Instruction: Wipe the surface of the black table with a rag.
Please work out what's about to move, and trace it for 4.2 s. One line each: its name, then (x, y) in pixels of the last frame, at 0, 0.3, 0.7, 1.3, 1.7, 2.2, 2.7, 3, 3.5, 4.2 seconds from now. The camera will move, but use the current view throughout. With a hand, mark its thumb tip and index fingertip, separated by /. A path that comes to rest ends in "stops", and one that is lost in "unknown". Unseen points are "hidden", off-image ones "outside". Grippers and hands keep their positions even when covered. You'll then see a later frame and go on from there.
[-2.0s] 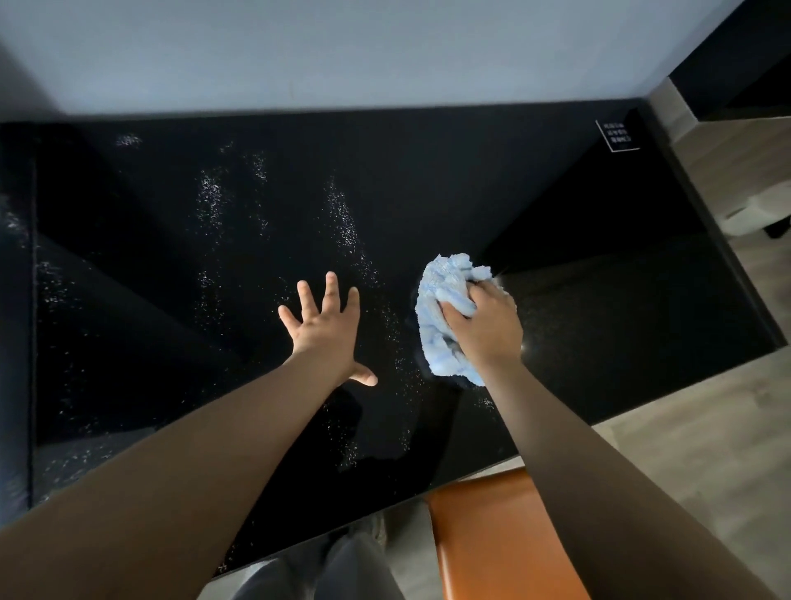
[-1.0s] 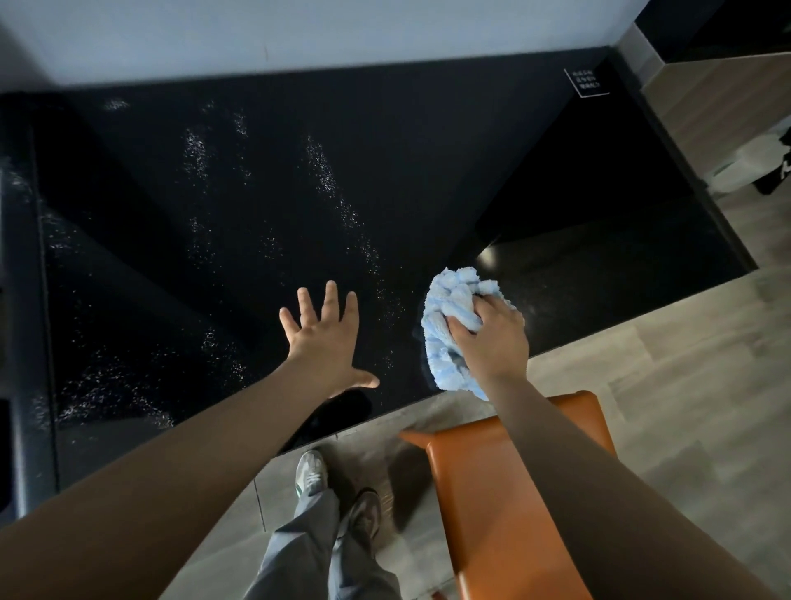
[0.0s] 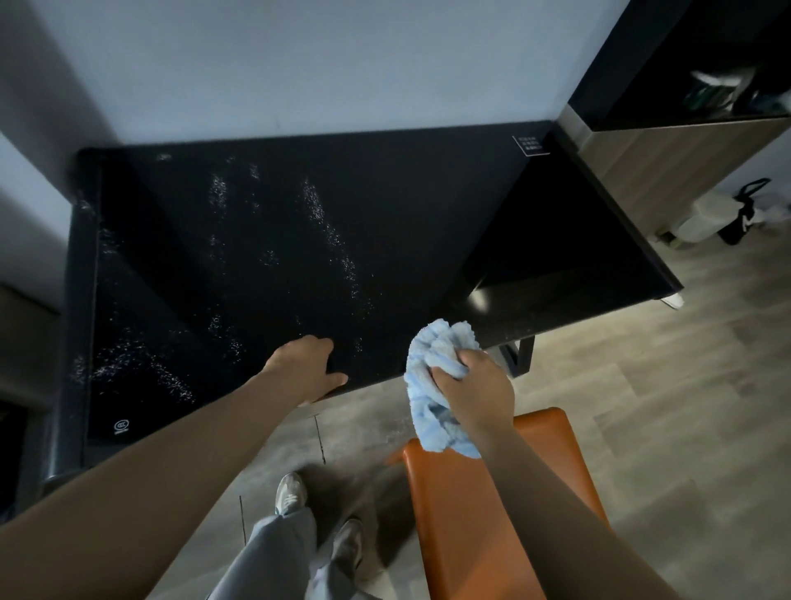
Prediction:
light blue rag: (444, 385) (413, 340) (341, 267) (331, 182) (316, 145) (309, 134) (312, 148) (314, 155) (321, 169) (331, 191)
left hand: (349, 373)/(331, 345) (302, 355)/(289, 327) (231, 287)/(221, 258) (245, 242)/(229, 218) (256, 230)/(223, 185) (259, 245)/(225, 194) stops
right hand: (438, 363)/(449, 378) (409, 321)/(423, 336) (338, 250)/(351, 263) (324, 165)/(339, 178) (310, 131)/(320, 142) (300, 123)/(311, 131) (301, 131)/(308, 141) (307, 138)/(313, 150) (311, 155)/(319, 162) (319, 181)/(328, 182)

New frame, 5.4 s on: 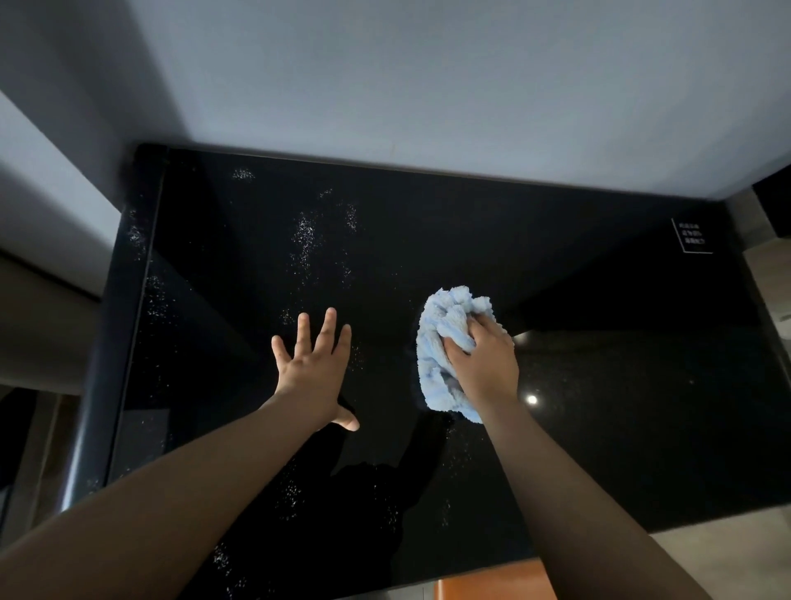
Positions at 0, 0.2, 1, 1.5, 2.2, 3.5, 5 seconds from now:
light blue rag: (456, 351) (459, 370) (466, 439) (473, 499) (483, 569) (444, 422) (404, 203)
left hand: (359, 427)/(343, 322) (357, 426)/(344, 322) (358, 428)/(346, 321) (362, 513)/(347, 410) (354, 561)/(344, 435) (300, 414)/(284, 357) (319, 342)/(270, 249)
right hand: (448, 335)/(458, 318) (453, 353)/(459, 336) (461, 422)/(474, 399) (467, 482)/(484, 453) (474, 551)/(487, 524) (449, 389)/(459, 418) (404, 184)/(404, 197)

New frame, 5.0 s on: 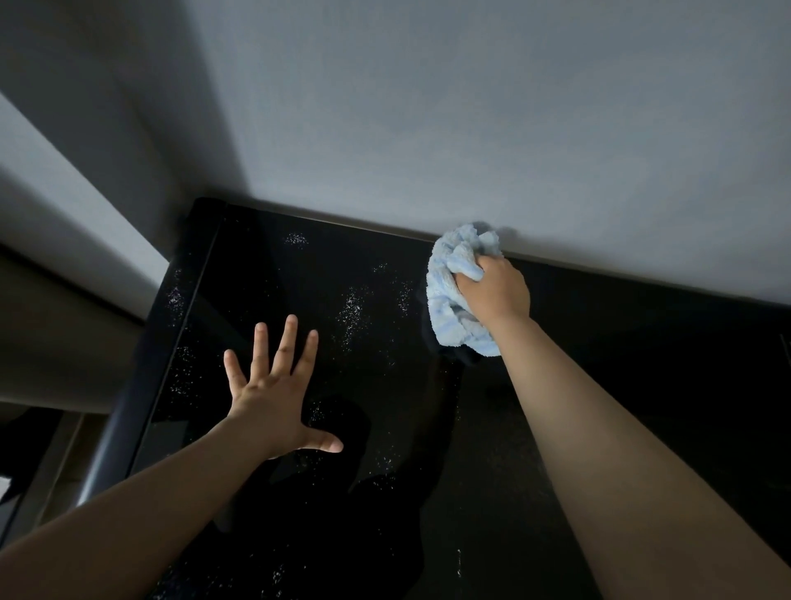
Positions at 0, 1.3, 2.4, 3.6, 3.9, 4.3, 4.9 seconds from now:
light blue rag: (465, 289) (463, 399) (465, 478) (467, 472) (466, 489) (465, 554) outside
left hand: (348, 451)/(311, 330) (342, 444)/(305, 339) (335, 558)/(327, 429) (335, 559)/(329, 430) (334, 559)/(329, 430) (334, 558)/(331, 430) outside/(330, 499)
right hand: (468, 269)/(465, 281) (456, 383)/(465, 364) (451, 482)/(500, 417) (430, 475)/(451, 449) (429, 494)/(451, 465) (427, 556)/(453, 523) outside

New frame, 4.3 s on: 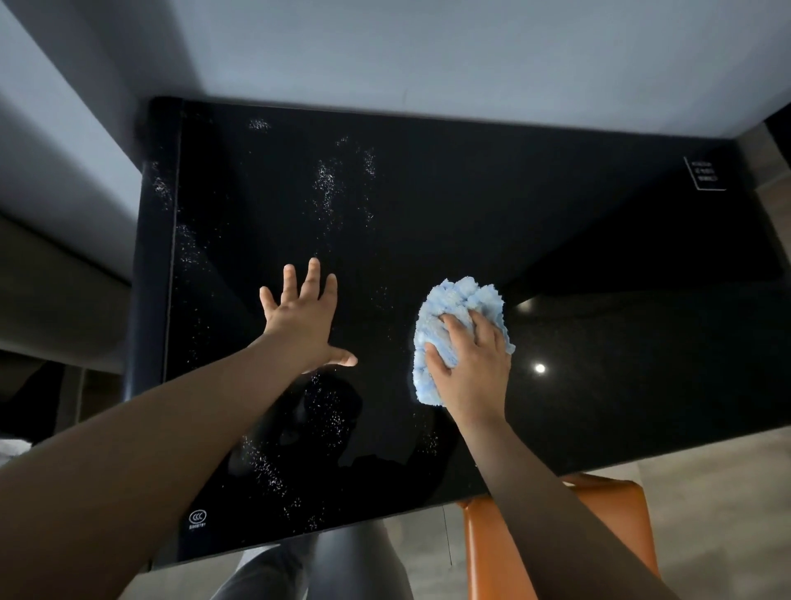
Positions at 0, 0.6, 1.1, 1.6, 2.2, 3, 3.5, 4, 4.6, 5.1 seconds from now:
light blue rag: (459, 338) (467, 405) (478, 491) (511, 596) (413, 433) (413, 155) (384, 125) (377, 129) (388, 174) (395, 216)
left hand: (356, 361)/(331, 271) (366, 391)/(343, 318) (364, 497)/(343, 408) (363, 559)/(333, 455) (235, 437)/(229, 374) (298, 272)/(265, 204) (298, 296)/(273, 205) stops
right hand: (429, 346)/(445, 322) (438, 414)/(455, 386) (451, 502)/(467, 465) (492, 589)/(500, 536) (393, 421)/(404, 368) (401, 145)/(398, 110) (376, 114)/(367, 106) (370, 128)/(365, 127) (373, 171)/(371, 149) (379, 211)/(376, 183)

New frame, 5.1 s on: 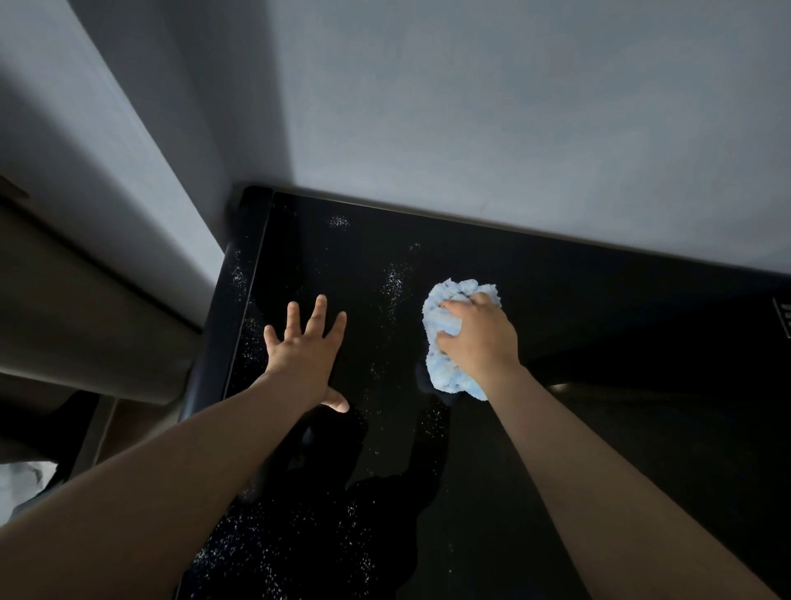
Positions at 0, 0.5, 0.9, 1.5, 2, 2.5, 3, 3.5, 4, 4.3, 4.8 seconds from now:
light blue rag: (459, 336) (457, 386) (456, 424) (454, 496) (452, 561) outside outside outside (468, 462) (461, 345) (435, 249)
left hand: (347, 409)/(340, 308) (347, 410)/(339, 311) (344, 459)/(350, 374) (318, 551)/(343, 427) (316, 552)/(343, 429) (316, 551)/(346, 428) (316, 554)/(347, 428) (313, 554)/(348, 429) (317, 452)/(322, 361) (330, 425)/(336, 315) (324, 403)/(333, 295)
right hand: (443, 329)/(444, 297) (442, 379)/(446, 343) (440, 418)/(444, 379) (433, 489)/(443, 443) (433, 550)/(446, 496) outside/(446, 585) outside outside (452, 447)/(454, 407) (450, 334)/(449, 317) (419, 239)/(423, 213)

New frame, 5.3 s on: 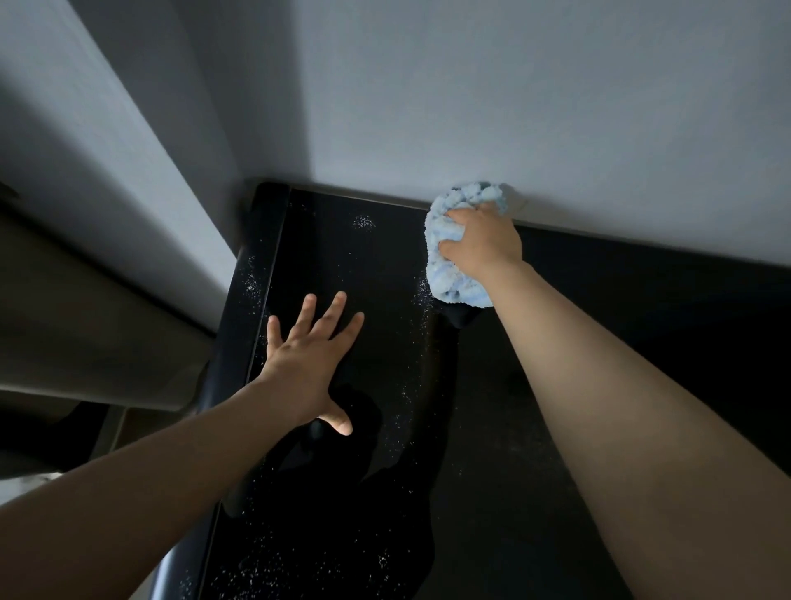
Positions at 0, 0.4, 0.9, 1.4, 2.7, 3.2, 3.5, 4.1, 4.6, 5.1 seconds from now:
light blue rag: (462, 244) (465, 280) (468, 336) (471, 406) outside outside outside outside outside outside
left hand: (351, 432)/(359, 309) (351, 434)/(359, 309) (349, 434)/(358, 309) (348, 435)/(357, 310) outside/(331, 489) outside/(333, 486) outside/(330, 493) outside outside (131, 599)/(156, 503)
right hand: (444, 239)/(447, 215) (446, 277)/(449, 248) (449, 330)/(454, 294) (447, 400)/(457, 358) (437, 592)/(455, 531) outside outside outside outside outside/(369, 572)

